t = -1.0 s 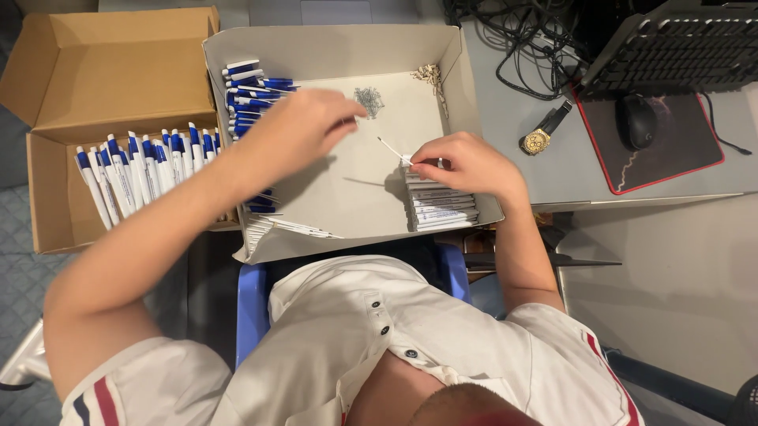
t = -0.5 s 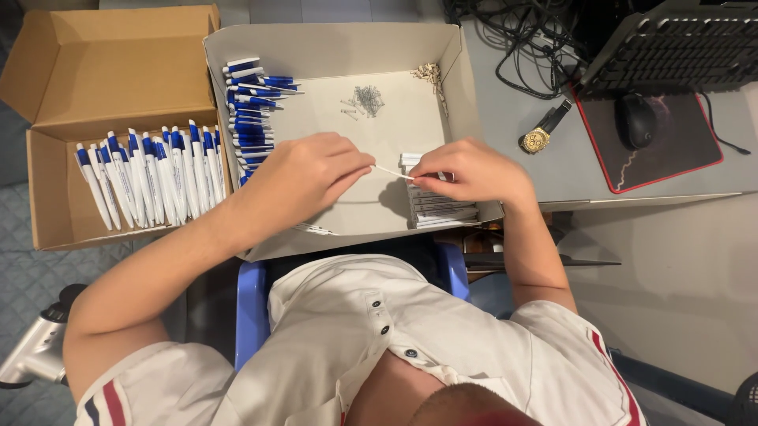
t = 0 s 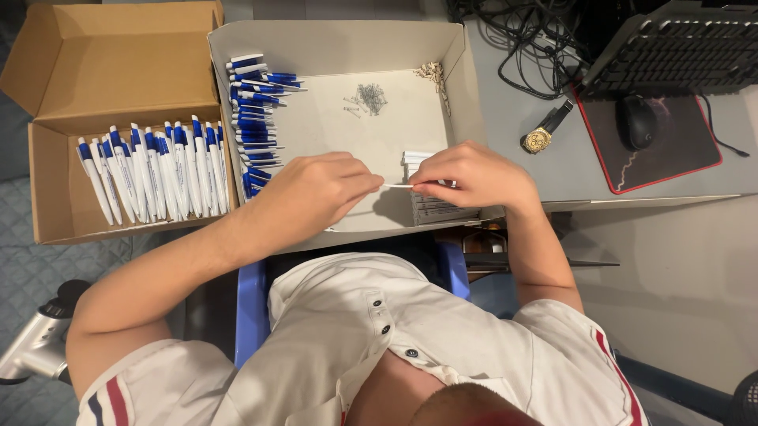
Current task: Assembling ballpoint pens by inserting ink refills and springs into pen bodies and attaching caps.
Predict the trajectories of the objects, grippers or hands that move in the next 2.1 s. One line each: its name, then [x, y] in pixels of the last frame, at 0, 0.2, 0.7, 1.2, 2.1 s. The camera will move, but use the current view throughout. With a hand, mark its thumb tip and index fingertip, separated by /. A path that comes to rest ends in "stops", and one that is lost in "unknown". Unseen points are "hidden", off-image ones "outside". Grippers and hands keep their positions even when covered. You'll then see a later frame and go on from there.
thin white ink refill: [405, 186] [403, 190] [384, 203] [366, 197] [357, 197]
left hand: [370, 185]/[369, 193] [382, 195]/[383, 200] [400, 200]/[402, 205] [381, 194]/[378, 197] [366, 197]/[367, 197]
right hand: [415, 186]/[420, 196] [411, 188]/[420, 199] [409, 196]/[411, 200] [415, 142]/[411, 139] [418, 152]/[416, 152]

